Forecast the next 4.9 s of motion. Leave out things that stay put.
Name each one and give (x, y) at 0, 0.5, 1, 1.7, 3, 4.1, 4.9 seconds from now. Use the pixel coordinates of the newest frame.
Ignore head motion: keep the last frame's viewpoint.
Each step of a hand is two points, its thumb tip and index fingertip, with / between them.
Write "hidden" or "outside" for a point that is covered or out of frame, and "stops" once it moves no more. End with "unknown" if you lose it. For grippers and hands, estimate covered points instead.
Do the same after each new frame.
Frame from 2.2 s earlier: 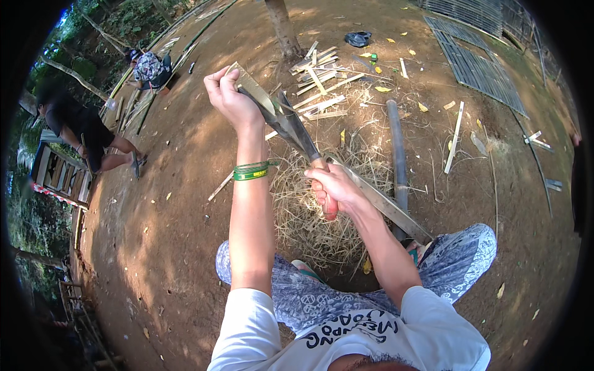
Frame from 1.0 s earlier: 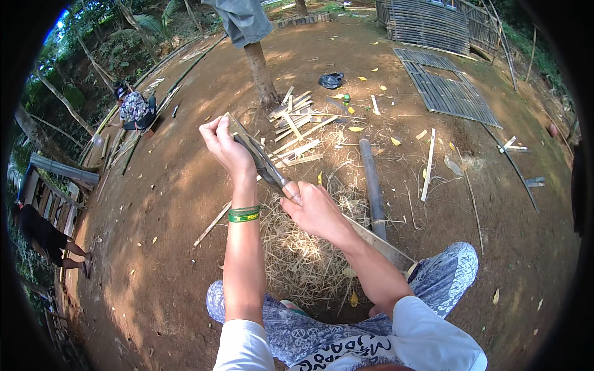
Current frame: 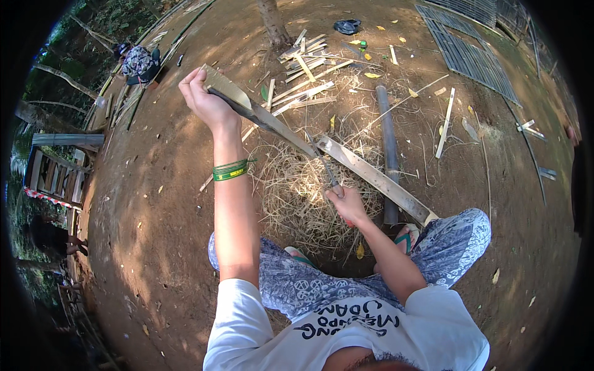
machete with wooden handle: (329, 173) (360, 183) (370, 139) (323, 145) (313, 168) (321, 161) (321, 162)
split bamboo section: (263, 117) (254, 127) (267, 113) (286, 142) (307, 158) (313, 156) (315, 156)
split bamboo half: (376, 178) (382, 172) (407, 168) stops
left hand: (197, 74)/(199, 71) (181, 95)/(183, 87) (197, 70)/(213, 56) (248, 122)/(272, 123) (287, 150)/(298, 148) (295, 145)/(300, 148) (293, 146)/(302, 149)
right hand: (328, 193)/(337, 201) (361, 192)/(368, 197) (364, 159)/(369, 170) (337, 223)/(343, 227) (336, 240)/(351, 234) (341, 238)/(355, 231) (341, 238)/(355, 234)

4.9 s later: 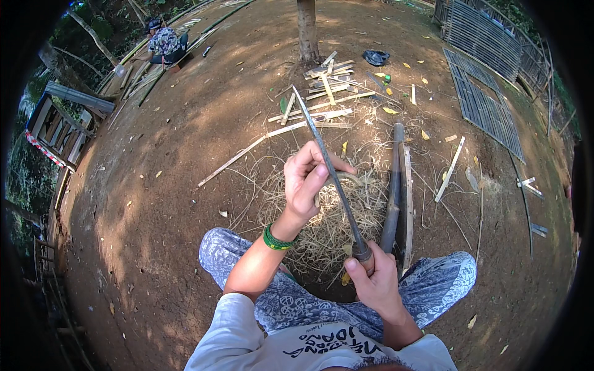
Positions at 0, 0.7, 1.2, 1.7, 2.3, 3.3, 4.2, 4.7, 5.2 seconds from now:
machete with wooden handle: (338, 185) (339, 185) (341, 186) (339, 184) (340, 182) (367, 199) (352, 197) (367, 196) (345, 192)
split bamboo section: (338, 179) (339, 179) (336, 181) (335, 180) (338, 179) (356, 178) (346, 175) (360, 173) (340, 173)
left hand: (321, 166)/(325, 170) (322, 166)/(326, 171) (324, 169)/(327, 174) (326, 169)/(324, 172) (328, 166)/(325, 166) (446, 129)/(469, 83) (410, 112)/(422, 80) (430, 114)/(441, 86) (397, 101)/(415, 69)
right hand: (343, 261)/(355, 259) (344, 259)/(356, 260) (341, 257)/(351, 256) (341, 256)/(354, 256) (343, 248)/(354, 250) (366, 251)/(371, 253) (352, 244)/(362, 253) (362, 240)/(366, 264) (345, 240)/(358, 261)

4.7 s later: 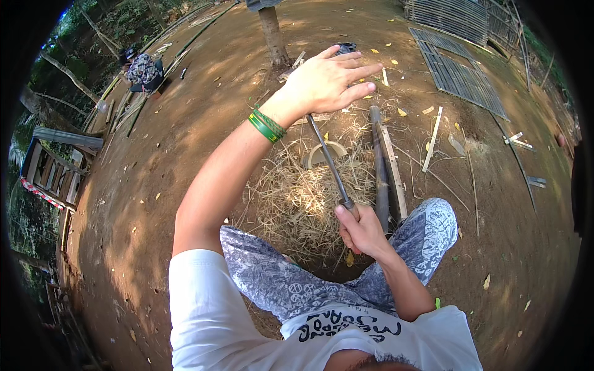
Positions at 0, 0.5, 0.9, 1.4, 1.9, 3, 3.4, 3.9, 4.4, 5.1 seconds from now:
machete with wooden handle: (333, 171) (317, 172) (315, 167) (268, 142) (235, 154) (275, 107) (262, 95) (274, 101) (284, 103) (290, 111)
split bamboo section: (324, 153) (309, 157) (309, 154) (267, 129) (261, 146) (284, 113) (275, 110) (284, 114) (291, 113) (295, 114)
thick dark bamboo pole: (381, 167) (381, 167) (381, 167) (381, 167) (379, 165) (409, 17) (310, 70) (341, 20) outside (349, 95)
left hand: (370, 90)/(378, 64) (335, 87)/(346, 58) (334, 96)/(345, 68) (284, 180)/(289, 174) (256, 192)/(250, 195) (263, 148)/(239, 155) (254, 131)/(234, 142) (258, 142)/(239, 146) (266, 142)/(251, 145) (281, 147)/(263, 154)
right hand: (336, 209)/(346, 230) (324, 213)/(341, 230) (323, 209)/(338, 223) (304, 175)/(289, 169) (369, 217)/(388, 210) (388, 39)/(400, 23) (348, 127)/(354, 105) (349, 69)/(358, 48) (370, 36)/(378, 12) (370, 151)/(379, 135)

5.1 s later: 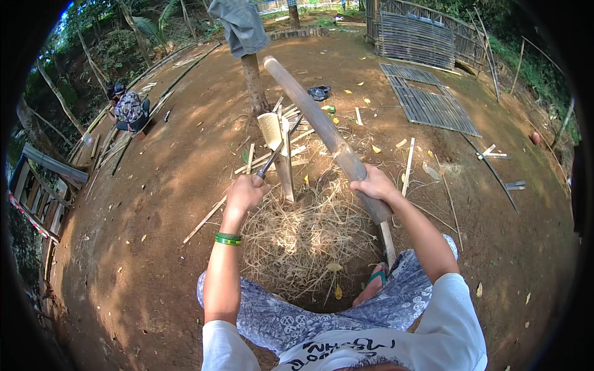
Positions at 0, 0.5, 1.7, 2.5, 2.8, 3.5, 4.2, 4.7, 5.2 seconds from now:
machete with wooden handle: (276, 153) (283, 172) (297, 211) (295, 207) (297, 207) (301, 212) (298, 227) (300, 234) (315, 193)
split bamboo section: (280, 156) (288, 155) (285, 201) (284, 195) (275, 189) (262, 182) (241, 182) (242, 188) (271, 197)
thick dark bamboo pole: (329, 134) (334, 190) stops
green bamboo strip: hidden hidden hidden hidden hidden (274, 164) (344, 177) stops
left hand: (268, 187)/(251, 195) (270, 175)/(278, 195) (277, 207)/(270, 207) (276, 203)/(269, 205) (268, 191)/(262, 194) (251, 175)/(243, 180) (207, 162)/(201, 169) (208, 171)/(200, 173) (271, 195)/(261, 189)
right hand: (351, 186)/(358, 171) (306, 191)/(299, 199) (308, 257)/(324, 259) (317, 248)/(323, 246) (310, 236)/(314, 235) (308, 231)/(311, 232) (300, 250)/(306, 248) (304, 254)/(312, 258) (331, 245)/(326, 258)

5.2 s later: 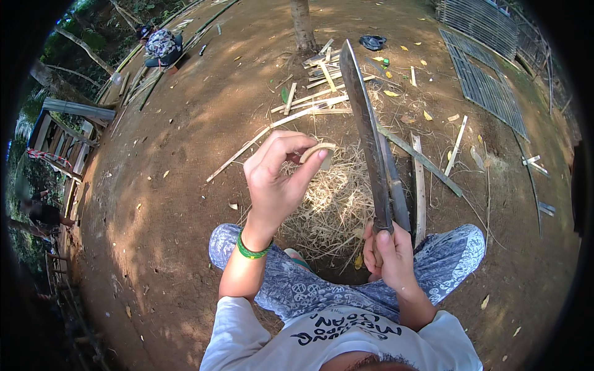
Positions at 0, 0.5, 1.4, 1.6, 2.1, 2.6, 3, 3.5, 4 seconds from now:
machete with wooden handle: (371, 158) (355, 178) (351, 181) (356, 181) (384, 240) (367, 192) (362, 183) (358, 195) (368, 168)
split bamboo section: (318, 155) (338, 180) (349, 178) (353, 175) (351, 178) (348, 180) (351, 175) (347, 176) (357, 163)
left hand: (318, 152)/(306, 144) (346, 201)/(341, 194) (351, 200)/(348, 190) (353, 198)/(353, 186) (503, 172)/(541, 101) (435, 117)/(456, 72) (450, 107)/(469, 62) (391, 117)/(406, 85) (448, 61)/(460, 24)
right hand: (378, 229)/(366, 238) (371, 274)/(367, 276) (364, 266)/(370, 264) (366, 261)/(371, 262) (374, 257)/(378, 261) (377, 249)/(384, 258) (374, 238)/(379, 251) (359, 244)/(375, 253) (375, 237)/(398, 239)

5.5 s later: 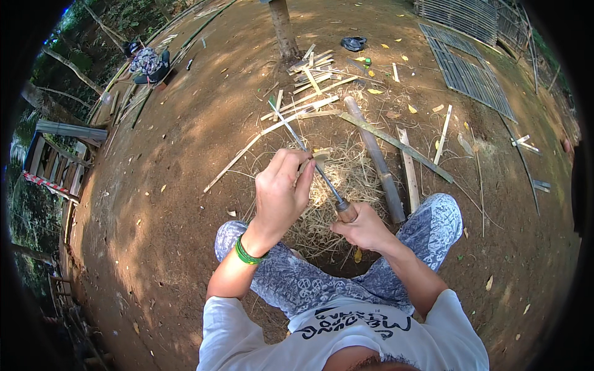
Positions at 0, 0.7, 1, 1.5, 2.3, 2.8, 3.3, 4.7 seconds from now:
machete with wooden handle: (318, 170) (336, 168) (332, 168) (333, 166) (326, 164) (304, 160) (310, 157) (307, 161)
split bamboo section: (311, 158) (329, 167) (322, 163) (325, 151) (310, 162) (294, 154) (290, 142) (270, 132)
left hand: (312, 165)/(307, 159) (301, 102)/(289, 27) (359, 70)/(362, 30) (318, 123)/(309, 115) (306, 171)/(303, 164) (290, 156)/(282, 159) (288, 138)/(278, 144) (251, 121)/(242, 128)
right hand: (331, 227)/(352, 229) (352, 229)/(365, 229) (351, 223)/(369, 220) (336, 214)/(360, 219) (342, 232)/(355, 224) (317, 199)/(333, 208) (327, 193)/(338, 199) (316, 182)/(319, 184)

